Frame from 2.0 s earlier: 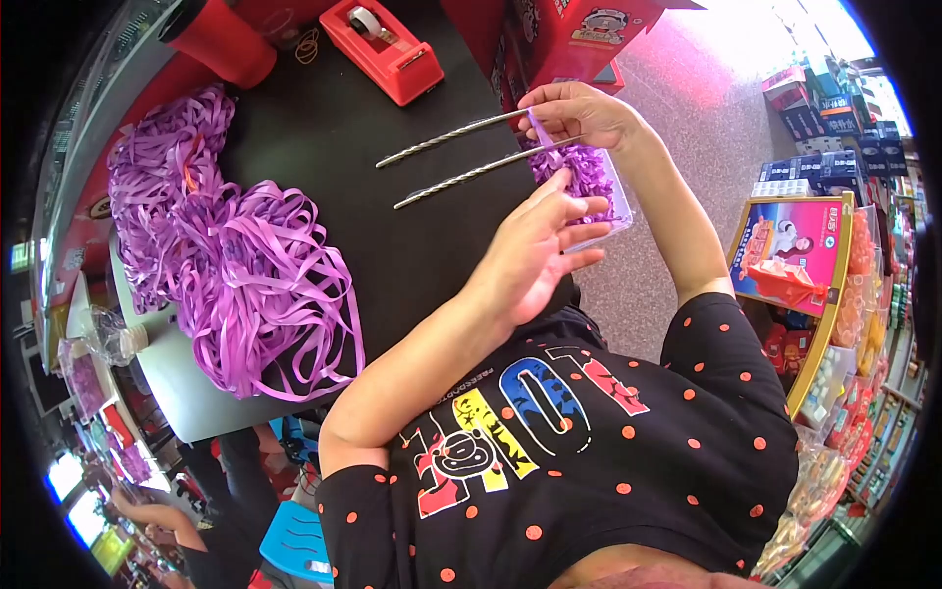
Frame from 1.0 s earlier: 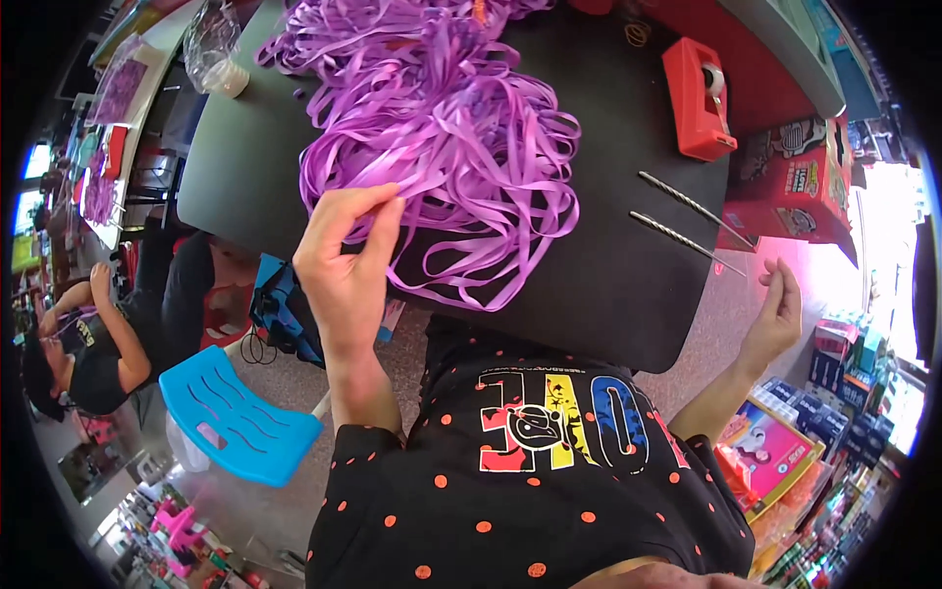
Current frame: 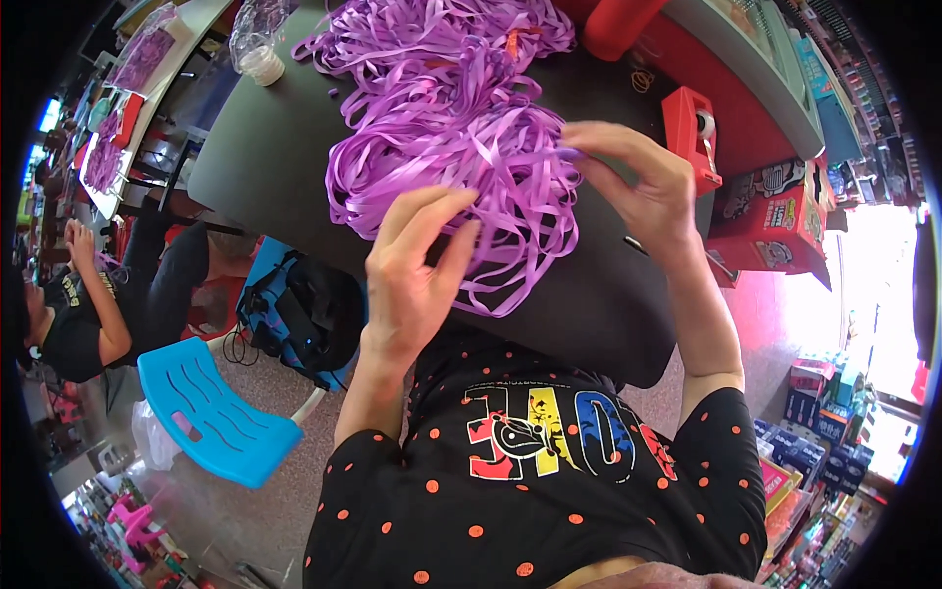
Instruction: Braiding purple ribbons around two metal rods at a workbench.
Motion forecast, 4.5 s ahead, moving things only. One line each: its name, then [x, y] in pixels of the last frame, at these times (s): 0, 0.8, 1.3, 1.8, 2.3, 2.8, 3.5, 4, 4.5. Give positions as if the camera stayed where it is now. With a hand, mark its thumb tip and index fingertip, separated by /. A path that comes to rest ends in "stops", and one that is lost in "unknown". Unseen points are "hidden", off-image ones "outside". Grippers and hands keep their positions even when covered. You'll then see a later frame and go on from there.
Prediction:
purple ribbon strand: [542, 153] [773, 325] [755, 304] [720, 293] [699, 266] [701, 265] [682, 264] [659, 276] [667, 277]
left hand: [468, 227]/[470, 193] [624, 214]/[650, 197] [780, 283]/[768, 296] [746, 285]/[731, 275] [716, 256]/[706, 248] [710, 255]/[706, 248] stops
right hand: [580, 167]/[577, 145] [806, 326]/[808, 313] [778, 313]/[783, 303] [732, 301]/[723, 292] [707, 271]/[687, 262] [699, 271]/[684, 258] [680, 258]/[679, 245] [623, 307]/[618, 305] [640, 313]/[633, 308]

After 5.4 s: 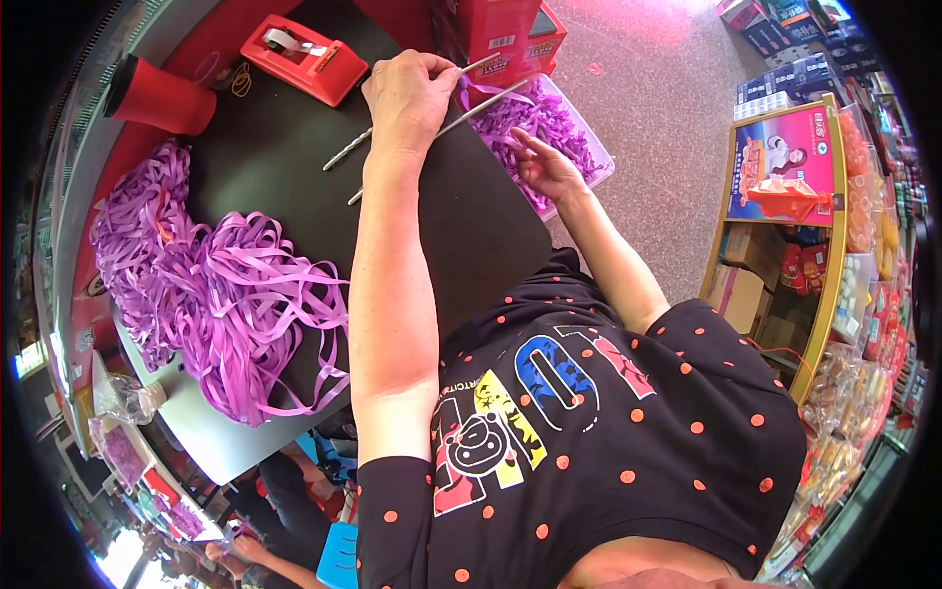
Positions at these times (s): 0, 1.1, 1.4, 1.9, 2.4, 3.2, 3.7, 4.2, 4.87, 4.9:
purple ribbon strand: [483, 106] [490, 111] [491, 110] [484, 129] [482, 150] [494, 154] [488, 131] [478, 111] [467, 128] [466, 128]
left hand: [454, 70]/[443, 67] [452, 70]/[443, 68] [451, 66]/[443, 68] [445, 63]/[437, 61] [427, 58]/[418, 57] stops
right hand: [528, 134]/[513, 131] [520, 149]/[519, 147] [532, 149]/[523, 153] [520, 186]/[509, 187] [532, 221]/[526, 219] [560, 235]/[544, 224] [542, 190]/[539, 189] [512, 159]/[513, 161] [497, 177]/[496, 180] [494, 175]/[494, 177]

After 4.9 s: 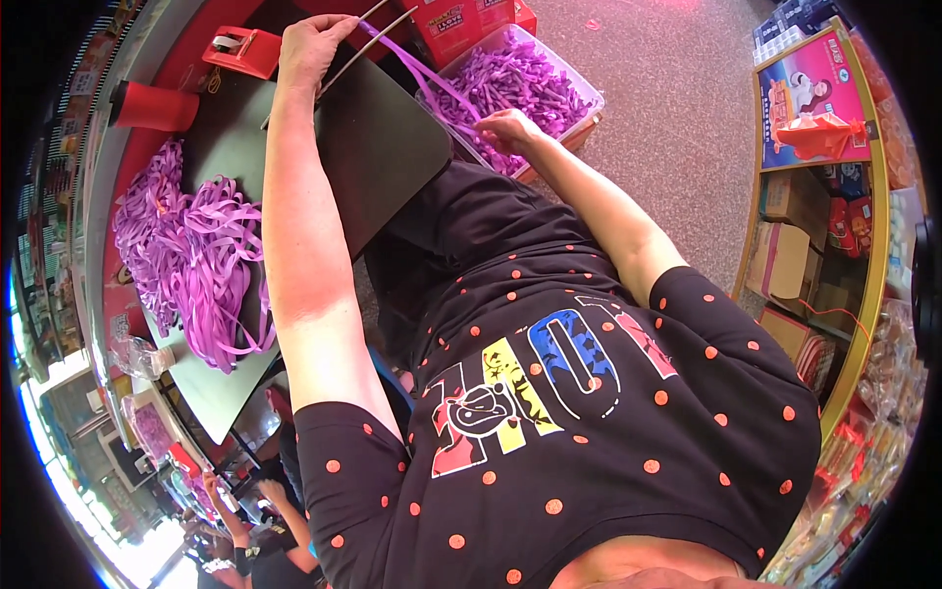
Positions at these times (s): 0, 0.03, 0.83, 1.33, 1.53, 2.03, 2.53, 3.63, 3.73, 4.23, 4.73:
purple ribbon strand: [424, 78] [423, 79] [442, 83] [452, 91] [459, 88] [450, 66] [451, 101] outside outside [399, 44] [427, 69]
left hand: [354, 17]/[351, 19] [354, 18]/[350, 19] [357, 18]/[355, 19] [362, 18]/[361, 17] [363, 17]/[357, 19] [363, 17]/[359, 18] [377, 20]/[366, 23] [369, 30]/[368, 26] [365, 39]/[367, 30] [369, 42]/[369, 34] [375, 39]/[378, 30]
right hand: [477, 127]/[477, 131] [474, 126]/[475, 128] [519, 164]/[518, 155] [540, 205]/[541, 189] [545, 196]/[546, 175] [518, 152]/[490, 110] [556, 228]/[524, 188] unknown

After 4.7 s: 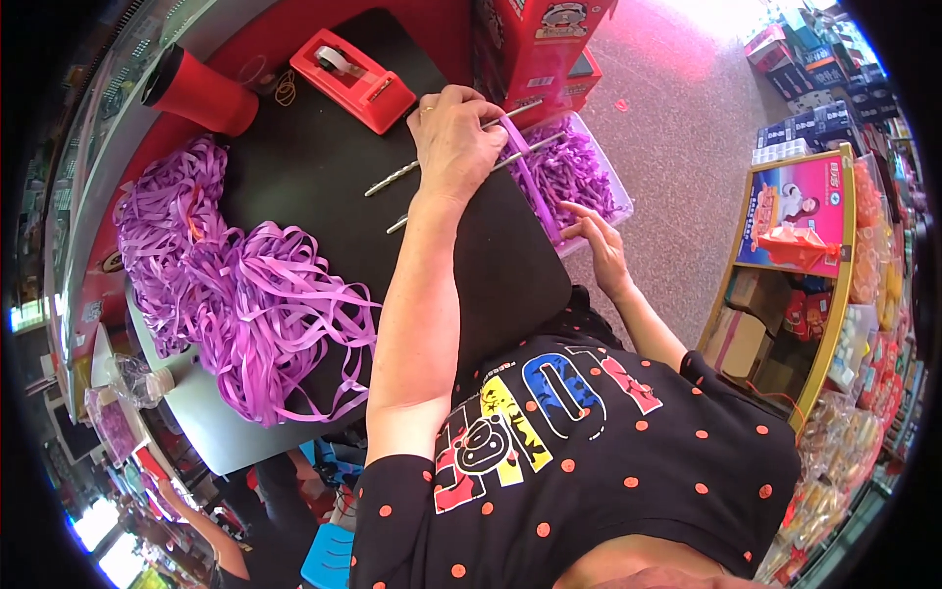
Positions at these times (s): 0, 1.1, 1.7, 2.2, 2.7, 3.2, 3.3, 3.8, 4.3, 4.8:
purple ribbon strand: [528, 174] [504, 103] [514, 131] [497, 109] [499, 111] [515, 137] [514, 137] [514, 138] [523, 146] [516, 140]
left hand: [495, 129]/[499, 118] [499, 132]/[492, 119] [494, 131]/[489, 120] [495, 133]/[490, 122] [495, 133]/[489, 121] [494, 131]/[492, 115] [493, 132]/[494, 116] [490, 129]/[490, 114] [492, 116]/[497, 94] [521, 155]/[557, 168]
right hand: [584, 217]/[565, 204] [519, 16]/[477, 9] [538, 88]/[511, 76] [507, 33]/[477, 14] [498, 39]/[471, 21] [503, 76]/[479, 63] [511, 95]/[488, 83] [564, 164]/[544, 154] [555, 153]/[539, 139] [554, 148]/[542, 131]

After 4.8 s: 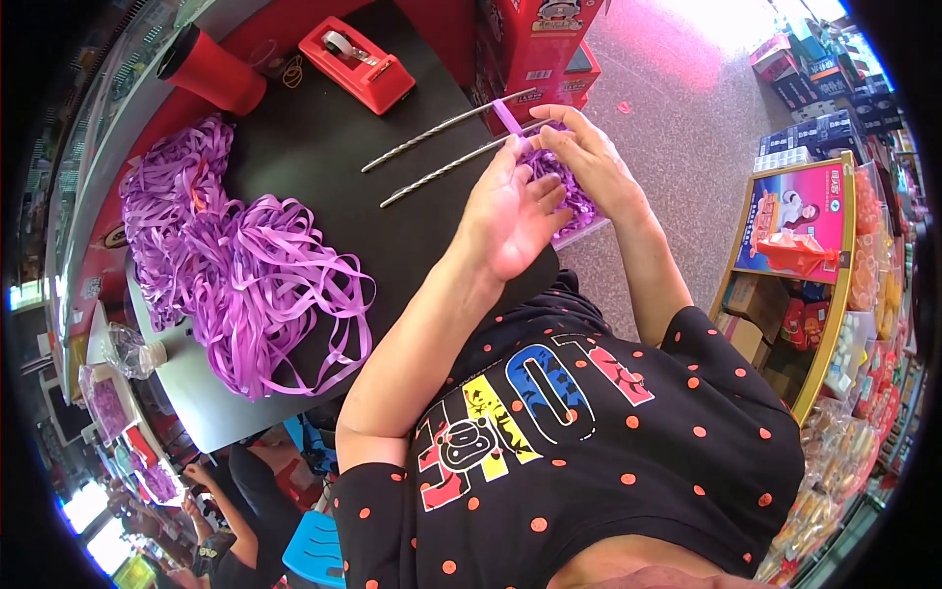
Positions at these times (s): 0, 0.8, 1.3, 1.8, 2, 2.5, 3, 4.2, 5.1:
piece of clear tape: hidden hidden [374, 48] [368, 44] [374, 36] [390, 57] [447, 77] [560, 135] [516, 114]
right hand: [547, 132]/[536, 117] [528, 61]/[514, 47] [379, 37]/[391, 49] [377, 42]/[394, 47] [381, 29]/[395, 36] [408, 65]/[420, 69] [457, 73]/[463, 80] [576, 142]/[572, 130] [521, 113]/[525, 108]

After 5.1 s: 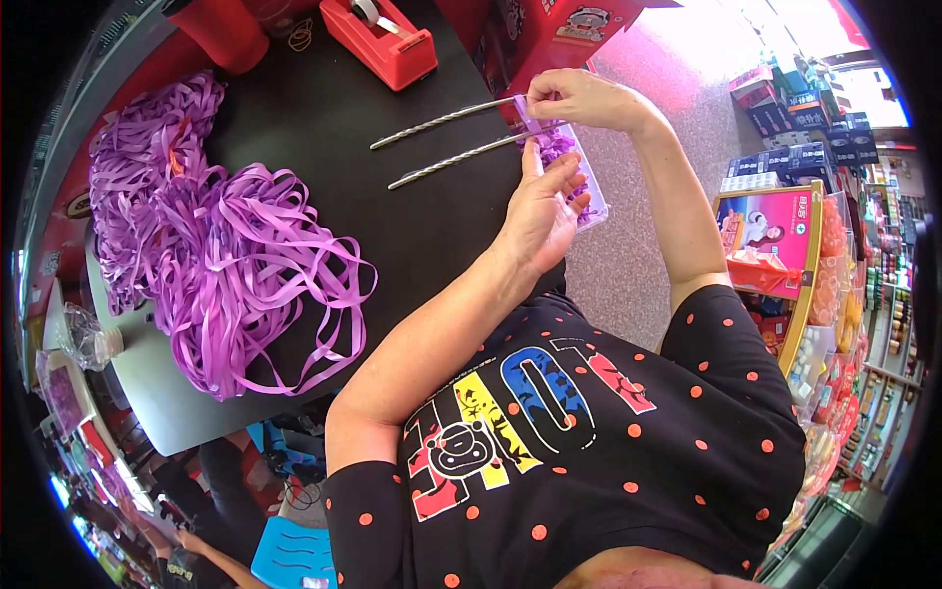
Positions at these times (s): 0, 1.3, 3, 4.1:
right hand: [534, 111]/[535, 108] [523, 127]/[505, 125] [552, 106]/[542, 118] [530, 129]/[537, 134]

